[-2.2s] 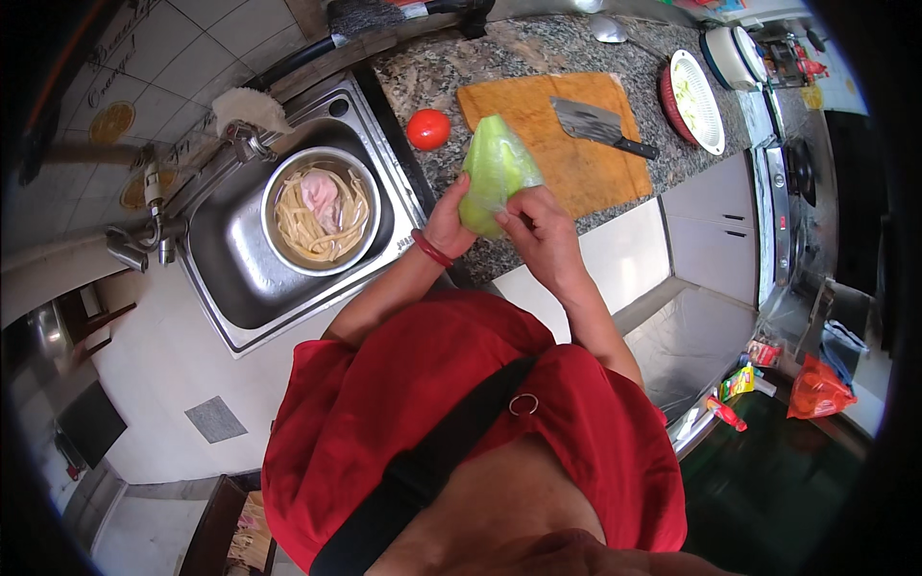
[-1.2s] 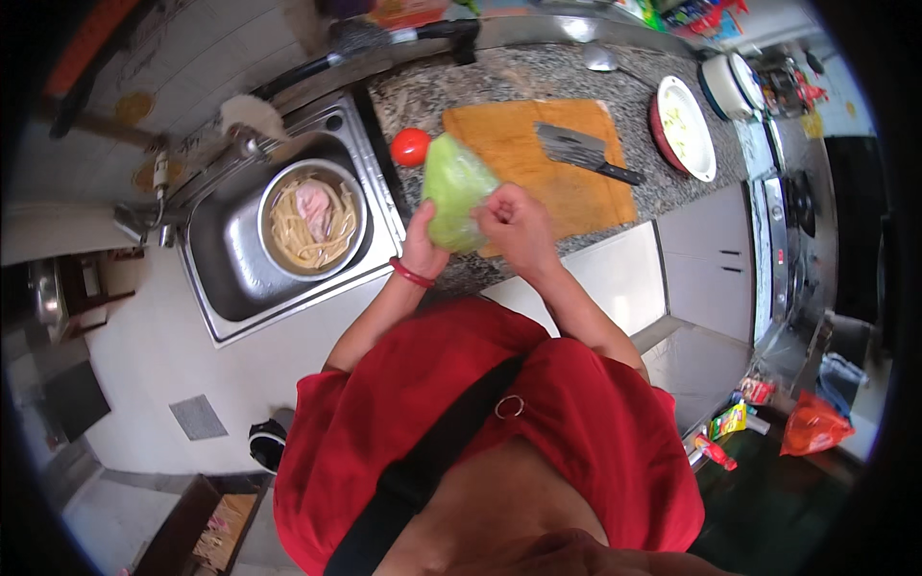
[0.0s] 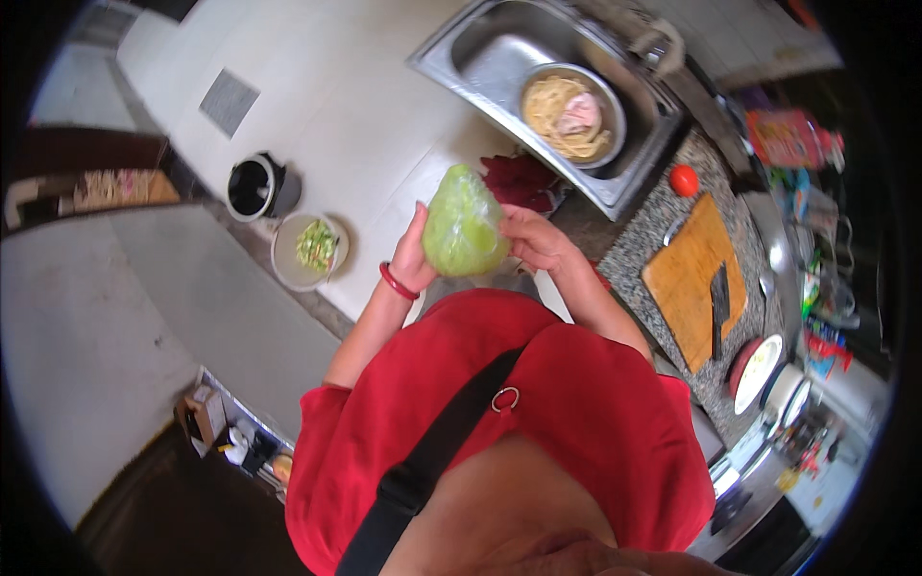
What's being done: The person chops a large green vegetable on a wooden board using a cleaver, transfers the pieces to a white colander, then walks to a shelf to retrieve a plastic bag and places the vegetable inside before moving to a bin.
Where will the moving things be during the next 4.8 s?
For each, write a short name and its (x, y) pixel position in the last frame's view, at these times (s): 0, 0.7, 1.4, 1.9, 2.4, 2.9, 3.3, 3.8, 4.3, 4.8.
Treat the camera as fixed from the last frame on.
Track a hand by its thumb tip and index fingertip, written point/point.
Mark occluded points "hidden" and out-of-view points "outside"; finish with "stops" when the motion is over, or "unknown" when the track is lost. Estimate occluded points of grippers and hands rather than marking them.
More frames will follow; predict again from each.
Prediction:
plastic-wrapped green gourd half: (464, 223) (350, 187) (299, 252) (321, 276) (322, 279) (323, 291) (307, 302) (335, 502) (345, 526) (348, 513)
left hand: (419, 205)/(462, 202) (319, 192)/(328, 187) (271, 277)/(274, 245) (299, 310)/(300, 284) (295, 330)/(301, 293) (301, 328)/(307, 300) (298, 341)/(303, 316) (338, 514)/(339, 510) (353, 538)/(345, 543) (348, 525)/(353, 534)
right hand: (500, 223)/(480, 210) (343, 197)/(361, 168) (273, 221)/(275, 211) (291, 270)/(290, 273) (291, 262)/(294, 261) (305, 266)/(308, 267) (326, 211)/(333, 216) (380, 175)/(387, 177) (354, 248)/(359, 243) (368, 255)/(373, 248)

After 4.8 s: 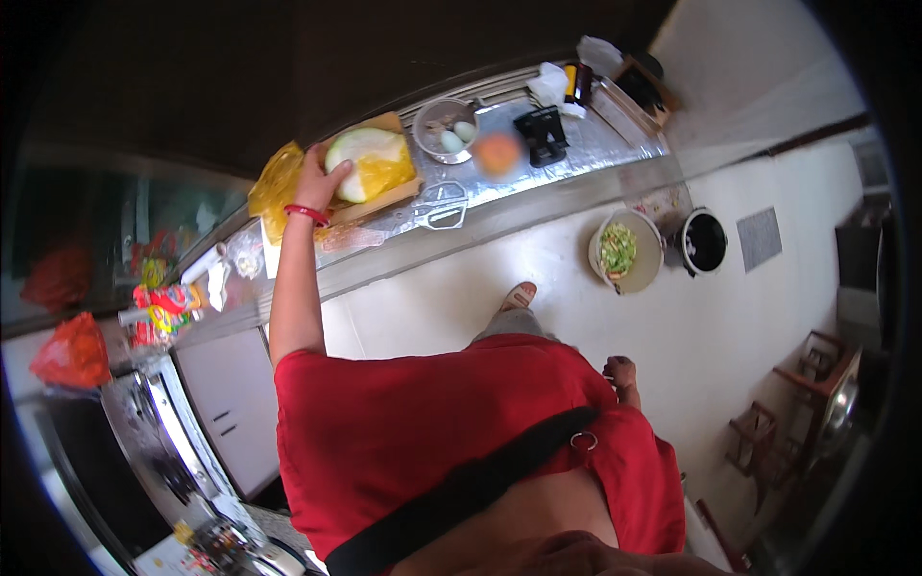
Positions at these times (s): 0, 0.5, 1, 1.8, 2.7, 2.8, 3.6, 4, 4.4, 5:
left hand: (353, 162)/(329, 145) (413, 174)/(414, 163) (607, 285)/(614, 282) (618, 303)/(612, 292) (726, 309)/(717, 300) (732, 317)/(723, 309) (749, 306)/(741, 302) (748, 327)/(741, 325) (721, 299)/(716, 297) (708, 279)/(697, 281)
right hand: (609, 360)/(608, 360) (603, 364)/(602, 367) (586, 416)/(583, 418) (670, 412)/(670, 409) (775, 382)/(773, 382) (782, 378)/(781, 377) (810, 294)/(808, 296) (818, 284)/(816, 288) (768, 270)/(770, 271) (719, 243)/(716, 243)

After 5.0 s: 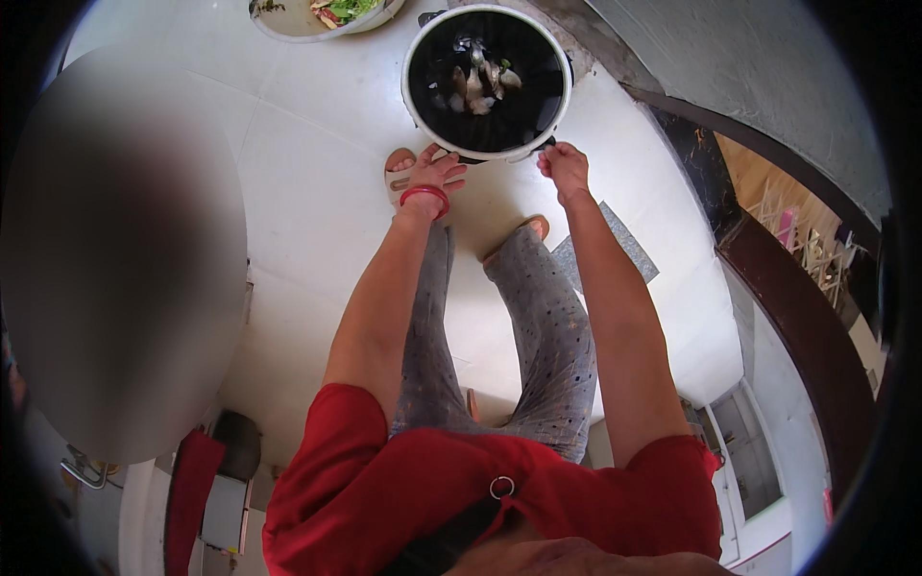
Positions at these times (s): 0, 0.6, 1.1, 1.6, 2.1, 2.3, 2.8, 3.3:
white plastic bin rim ring: (486, 82) (493, 80) (435, 10) outside stops
black garbage bag: (486, 85) (486, 85) (486, 85) (489, 85) (487, 76) (482, 56) (680, 154) (819, 460)
left hand: (455, 157)/(442, 146) (471, 158)/(459, 143) (456, 174)/(444, 152) (404, 117)/(426, 125) (428, 102)/(430, 102) (499, 81)/(500, 84) (629, 143)/(621, 126) (840, 425)/(859, 389)
right hand: (545, 148)/(544, 150) (561, 120)/(574, 129) (518, 55)/(518, 72) (579, 91)/(578, 96) (550, 75)/(553, 71) (520, 89)/(521, 83) (663, 181)/(664, 179) (754, 489)/(784, 466)

